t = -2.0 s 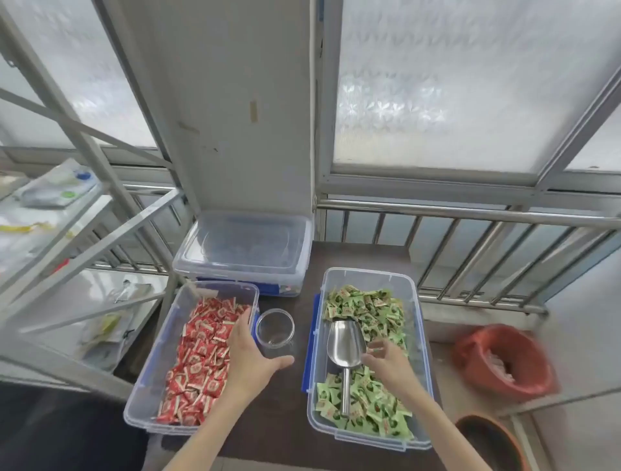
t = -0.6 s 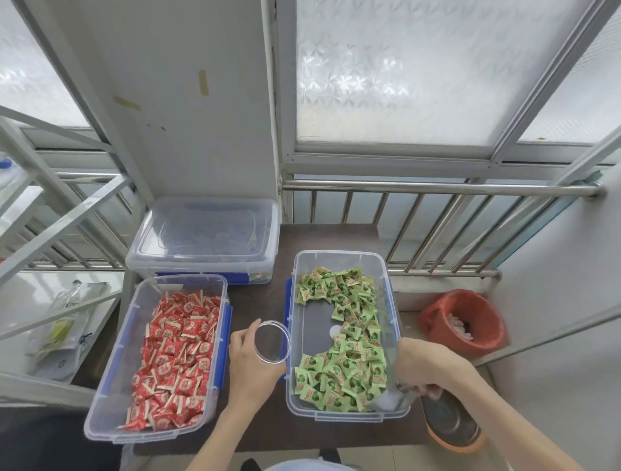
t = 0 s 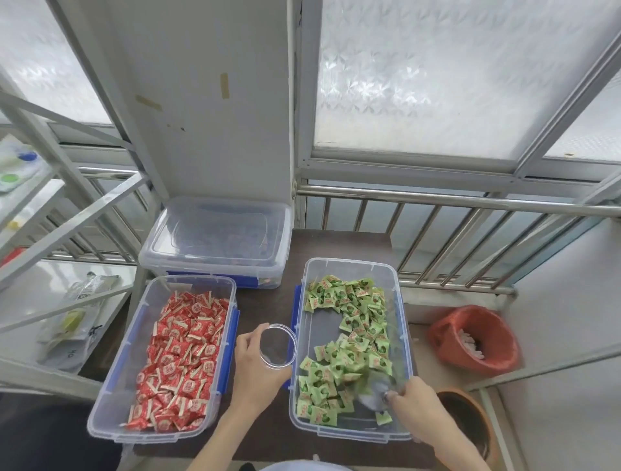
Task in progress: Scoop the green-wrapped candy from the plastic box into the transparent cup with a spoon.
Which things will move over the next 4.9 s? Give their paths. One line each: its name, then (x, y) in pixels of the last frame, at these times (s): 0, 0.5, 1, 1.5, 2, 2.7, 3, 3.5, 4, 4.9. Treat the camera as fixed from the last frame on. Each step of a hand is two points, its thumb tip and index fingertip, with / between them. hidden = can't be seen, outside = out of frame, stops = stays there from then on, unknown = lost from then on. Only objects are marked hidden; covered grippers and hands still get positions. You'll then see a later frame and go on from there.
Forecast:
metal scoop: (375, 390) (361, 376) (338, 318) (332, 310) (341, 308) (346, 329) (318, 331) (355, 335) (374, 388) (344, 398)
green-wrapped candies: (351, 350) (348, 330) (332, 297) (329, 299) (334, 296) (323, 333) (303, 343) (278, 355) (269, 365) (270, 362)
left hand: (298, 363)/(269, 323) (298, 364)/(272, 322) (299, 364)/(273, 324) (297, 364)/(270, 325) (295, 363)/(268, 324) (303, 352)/(286, 312) (306, 361)/(288, 321) (303, 362)/(277, 324) (299, 366)/(262, 334) (297, 366)/(261, 333)
right hand: (391, 394)/(405, 409) (378, 383)/(393, 396) (350, 332)/(356, 350) (336, 329)/(330, 341) (354, 331)/(348, 342) (375, 326)/(394, 345) (347, 313)/(373, 329) (388, 320)/(415, 325) (398, 381)/(405, 380) (367, 385)/(375, 388)

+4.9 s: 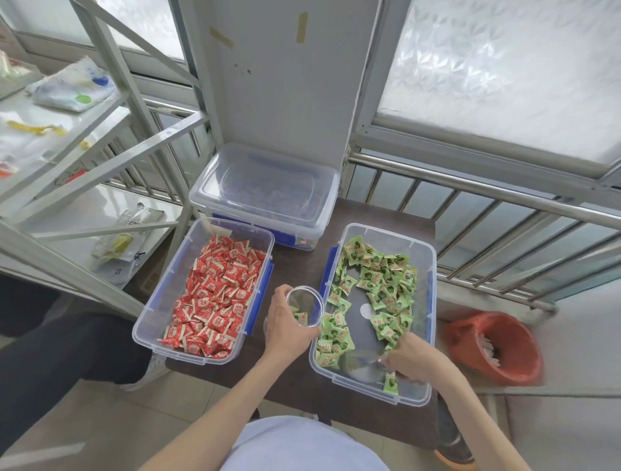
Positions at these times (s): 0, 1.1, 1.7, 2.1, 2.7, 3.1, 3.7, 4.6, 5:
transparent plastic cup: (302, 309) (301, 309) (302, 308) (301, 308) (305, 298) (313, 301) (305, 302) stops
metal scoop: (364, 366) (357, 288) (359, 284) (364, 295) (363, 304) (354, 300) (391, 290) (391, 337) (402, 305)
green-wrapped candies: (299, 317) (298, 316) (299, 316) (299, 315) (307, 306) (326, 303) (304, 305) stops
left hand: (322, 327)/(294, 288) (320, 324)/(290, 287) (321, 326)/(289, 288) (321, 326)/(290, 289) (327, 319)/(309, 275) (332, 321)/(316, 276) (329, 322)/(298, 282) (324, 322)/(292, 285) (324, 321)/(291, 283)
right hand: (389, 360)/(397, 365) (359, 308)/(352, 317) (355, 306)/(351, 311) (370, 320)/(361, 323) (397, 315)/(408, 338) (386, 291)/(402, 305) (422, 293)/(434, 328) (379, 354)/(379, 343) (403, 338)/(395, 337)

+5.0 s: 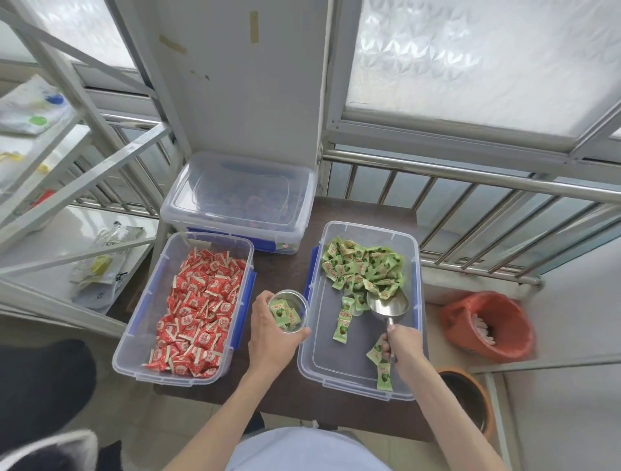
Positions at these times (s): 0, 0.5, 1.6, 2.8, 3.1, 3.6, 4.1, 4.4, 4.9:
metal scoop: (387, 301) (368, 292) (357, 289) (325, 291) (378, 301) (364, 346) (344, 282) (343, 279) (337, 278)
left hand: (310, 327)/(273, 292) (310, 325)/(273, 290) (312, 321)/(282, 283) (313, 332)/(283, 287) (308, 334)/(277, 293) (308, 335)/(280, 295) (309, 333)/(279, 293) (307, 327)/(275, 290) (305, 326)/(271, 290)
right hand: (391, 334)/(384, 334) (387, 322)/(380, 326) (388, 318)/(371, 317) (357, 271)/(361, 281) (423, 302)/(429, 321) (385, 357)/(389, 364) (354, 296)/(352, 309) (358, 301)/(352, 313) (343, 303)/(335, 307)

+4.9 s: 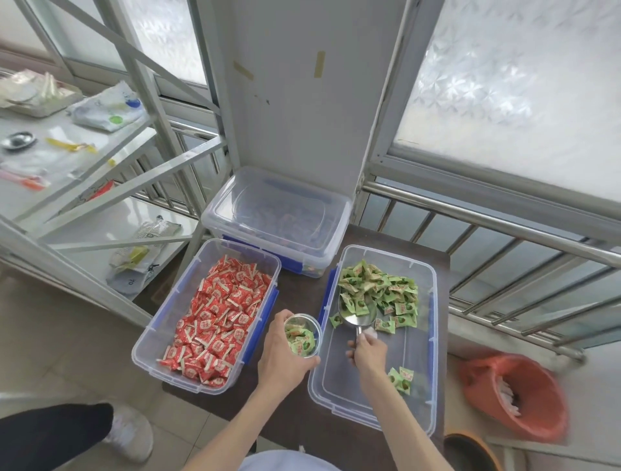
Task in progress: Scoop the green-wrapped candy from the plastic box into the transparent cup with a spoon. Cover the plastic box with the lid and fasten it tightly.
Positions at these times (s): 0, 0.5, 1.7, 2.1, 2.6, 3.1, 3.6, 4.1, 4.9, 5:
transparent plastic cup: (301, 337) (301, 338) (304, 329) (301, 328) (298, 324) (296, 322) (293, 325) (290, 330) stops
metal scoop: (358, 312) (362, 318) (381, 447) hidden hidden (320, 408) (398, 345) (386, 334) (399, 347) (399, 347)
green-wrapped candies: (301, 339) (301, 340) (308, 327) (302, 327) (296, 323) (296, 322) (293, 326) stops
left hand: (319, 357)/(291, 312) (321, 358)/(295, 313) (323, 350)/(305, 307) (319, 351)/(301, 310) (321, 347)/(302, 308) (317, 344)/(296, 303) (315, 345)/(286, 307) (311, 354)/(278, 308) (274, 269)/(269, 258) (277, 251)/(277, 253)
right hand: (360, 339)/(351, 342) (372, 348)/(361, 345) (377, 292)/(374, 301) (370, 292)/(374, 298) (371, 299)/(372, 299) (380, 301)/(385, 306) (411, 354)/(408, 378) (368, 351)/(365, 357) (361, 251)/(361, 244) (342, 235)/(348, 232)

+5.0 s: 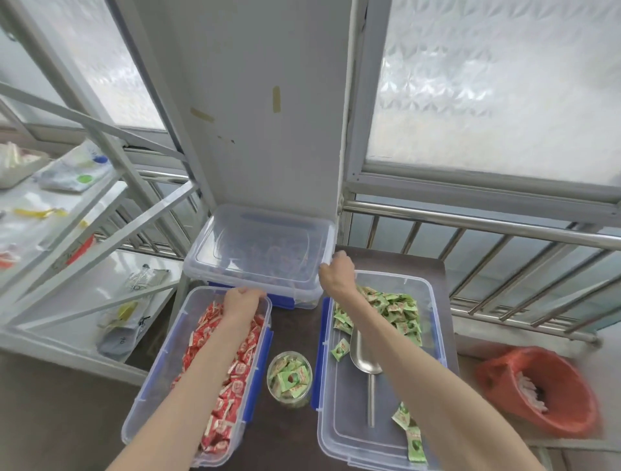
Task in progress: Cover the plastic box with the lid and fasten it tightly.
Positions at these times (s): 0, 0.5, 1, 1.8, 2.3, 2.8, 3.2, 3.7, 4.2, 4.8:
clear plastic box lid: (261, 248) (263, 244) (314, 274) (389, 376) (388, 371) (387, 369) (389, 368) (397, 377) stops
left hand: (263, 295)/(263, 297) (263, 274)/(251, 268) (296, 313)/(286, 297) (345, 409)/(322, 371) (338, 393)/(319, 362) (342, 392)/(322, 361) (340, 391)/(314, 399) (356, 413)/(326, 394) (347, 407)/(323, 381) (346, 405)/(320, 371)
right hand: (328, 266)/(335, 260) (308, 258)/(329, 262) (334, 338)/(344, 325) (449, 458)/(458, 437) (440, 436)/(460, 421) (439, 434)/(456, 423) (441, 399)/(463, 407) (453, 409)/(456, 403) (457, 413)/(458, 423) (464, 409)/(485, 403)

